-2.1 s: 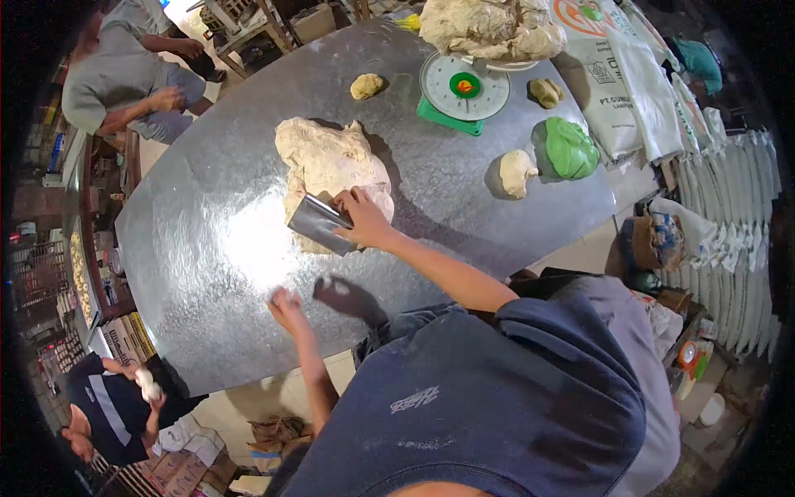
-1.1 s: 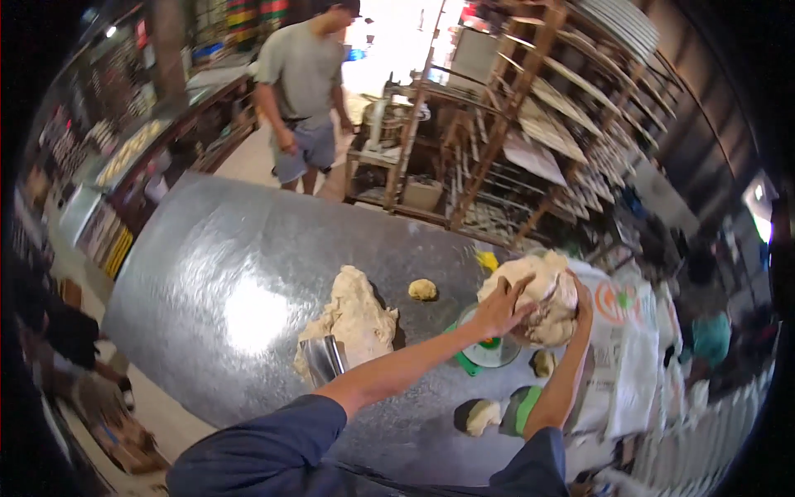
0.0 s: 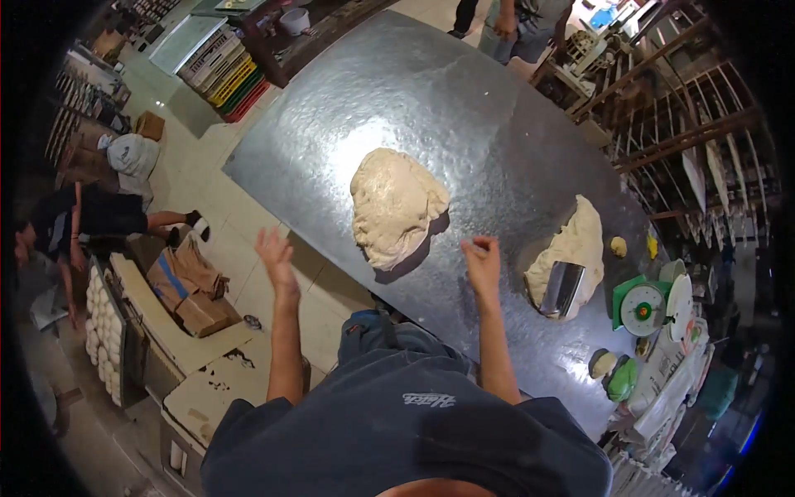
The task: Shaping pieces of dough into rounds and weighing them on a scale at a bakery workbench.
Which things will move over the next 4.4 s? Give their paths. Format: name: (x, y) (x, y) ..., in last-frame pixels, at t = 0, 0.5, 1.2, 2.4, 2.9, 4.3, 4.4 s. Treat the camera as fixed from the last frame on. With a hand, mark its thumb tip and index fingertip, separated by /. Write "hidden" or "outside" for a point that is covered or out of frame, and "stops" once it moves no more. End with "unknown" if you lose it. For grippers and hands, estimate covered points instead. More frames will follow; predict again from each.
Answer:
large round of dough: (395, 206) (398, 210) (401, 210) (338, 192) (341, 172) (414, 68) (414, 68)
left hand: (278, 237)/(267, 230) (396, 187)/(353, 196) (396, 181)/(403, 179) (279, 168)/(276, 169) (348, 169)/(348, 133) (276, 181)/(285, 189) (282, 190)/(296, 201)
right hand: (468, 237)/(477, 236) (388, 191)/(418, 170) (405, 178)/(427, 171) (437, 185)/(457, 196) (341, 171)/(377, 146) (451, 193)/(453, 199) (437, 197)/(442, 201)

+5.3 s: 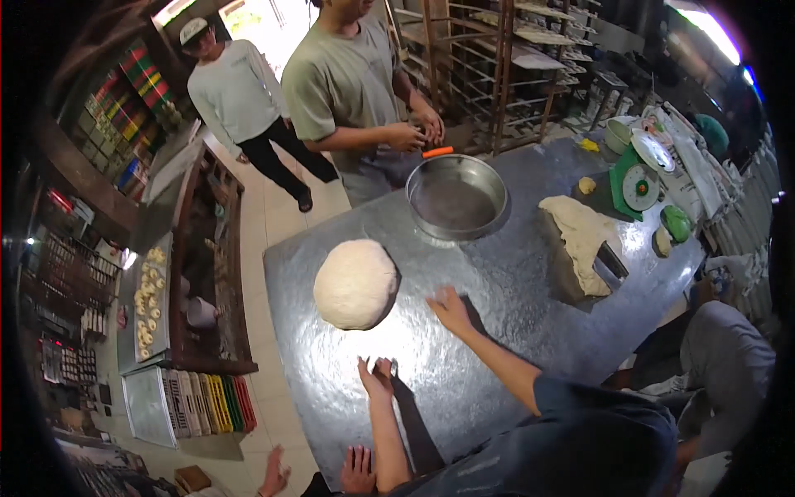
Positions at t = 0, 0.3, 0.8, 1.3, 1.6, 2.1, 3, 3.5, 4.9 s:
metal dough scraper: (610, 265) (610, 265) (594, 275) (605, 231) (577, 210) (607, 252) (577, 260) (550, 288) (676, 162)
irregular dough mass: (581, 240) (581, 240) (581, 240) (583, 252) (590, 245) (588, 299) (573, 321) (581, 271) (581, 271)
large cut dough portion: hidden hidden hidden hidden hidden hidden hidden (568, 373) (676, 172)
left hand: (354, 356)/(367, 353) (459, 366)/(465, 367) (555, 265)/(543, 266) (573, 207)/(541, 203) (587, 228)/(555, 236) (579, 308)/(542, 301) (563, 356)/(547, 363) (567, 410)/(554, 413) (660, 159)/(653, 158)
right hand: (427, 301)/(439, 294) (521, 355)/(528, 356) (600, 280)/(611, 266) (597, 242)/(610, 233) (585, 226)/(588, 209) (611, 255)/(616, 242) (582, 269)/(581, 251) (559, 290)/(559, 273) (671, 175)/(670, 164)

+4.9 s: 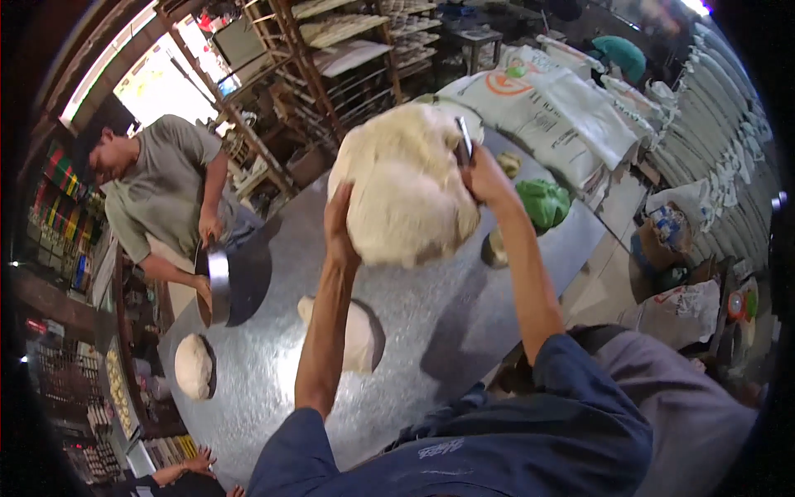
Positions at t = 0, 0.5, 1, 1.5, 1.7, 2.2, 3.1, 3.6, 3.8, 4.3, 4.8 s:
metal dough scraper: (462, 139) (491, 105) (541, 210) (385, 323) (333, 337) (304, 330) (424, 330) (486, 309) (470, 325) (426, 362) (419, 343)
irregular dough mass: (352, 335) (352, 335) (352, 335) (352, 335) (336, 324) (326, 317) stops
large cut dough portion: (404, 184) (443, 124) (433, 172) stops
medium cut dough piece: hidden hidden hidden hidden hidden (370, 358) (354, 238) (444, 132) stops
left hand: (343, 189)/(363, 177) (416, 128)/(405, 128) (339, 206)/(325, 198) (347, 357)/(327, 354) (348, 351)/(338, 350) (375, 381)/(372, 382) (361, 240)/(317, 206) (376, 158)/(373, 154) (341, 310)/(335, 308) (364, 383)/(350, 380) (364, 329)/(342, 329)
right hand: (441, 170)/(451, 147) (485, 126)/(502, 110) (534, 204)/(539, 207) (393, 329)/(394, 307) (349, 335)/(338, 326) (310, 338)/(304, 314) (415, 337)/(429, 322) (478, 319)/(493, 308) (467, 329)/(482, 314) (423, 368)/(438, 349) (413, 352)/(428, 330)

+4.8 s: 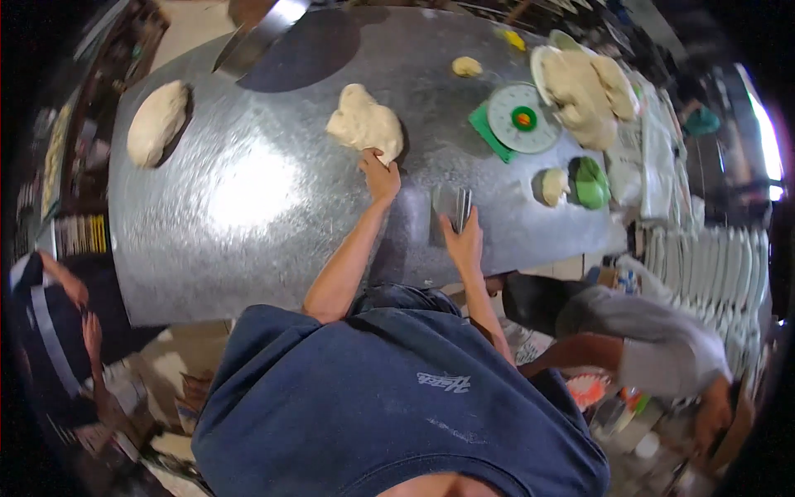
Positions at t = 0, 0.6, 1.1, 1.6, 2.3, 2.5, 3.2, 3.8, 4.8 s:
metal dough scraper: (452, 211) (337, 146) (413, 209) (490, 253) (469, 226) (434, 238) (431, 226) (450, 190) (402, 210)
irregular dough mass: (365, 125) (353, 122) (359, 117) (359, 117) (359, 117) (359, 117) (362, 124) (405, 200) (399, 194)
small cut dough piece: hidden (353, 170) (667, 152) (644, 89) (606, 64) stops
left hand: (392, 164)/(371, 151) (355, 192)/(349, 192) (543, 105)/(549, 86) (618, 55)/(617, 52) (465, 114)/(461, 101) (343, 252)/(341, 252) (356, 111)/(322, 106) (379, 207)/(362, 196) (380, 226)/(360, 217)
right hand: (444, 216)/(466, 204) (349, 157)/(348, 135) (407, 212)/(425, 202) (489, 251)/(500, 250) (467, 226)/(482, 221) (430, 236)/(453, 226) (436, 225)/(449, 216) (454, 203)/(466, 183) (415, 225)/(420, 202)

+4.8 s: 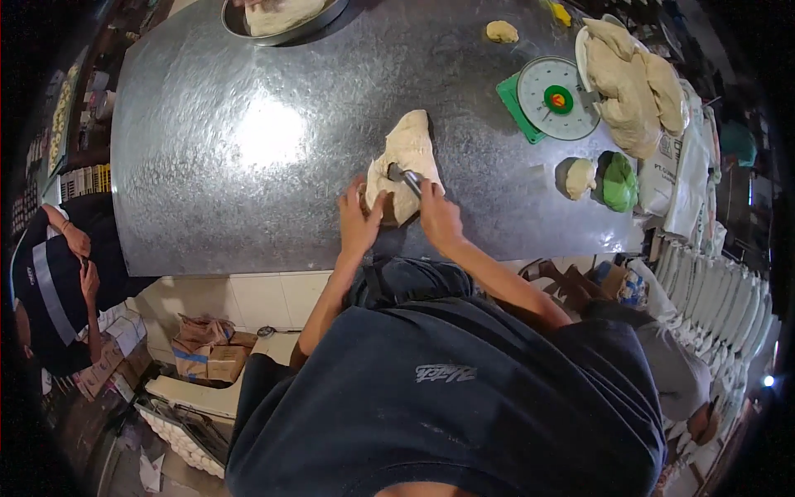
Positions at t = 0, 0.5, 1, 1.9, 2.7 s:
metal dough scraper: (406, 179) (422, 185) (352, 187) (445, 200) (445, 188)
irregular dough mass: (405, 162) (405, 150) (405, 150) (421, 165) (424, 192)
small dough chunk: hidden (338, 202) (338, 203) (325, 110) (325, 110)
left hand: (381, 194)/(360, 181) (327, 223)/(301, 211) (325, 214)/(308, 197) (428, 120)/(413, 94) (413, 199)/(391, 170)
right hand: (419, 197)/(428, 173) (419, 189)/(442, 170) (359, 208)/(363, 187) (443, 196)/(472, 195) (441, 208)/(458, 194)

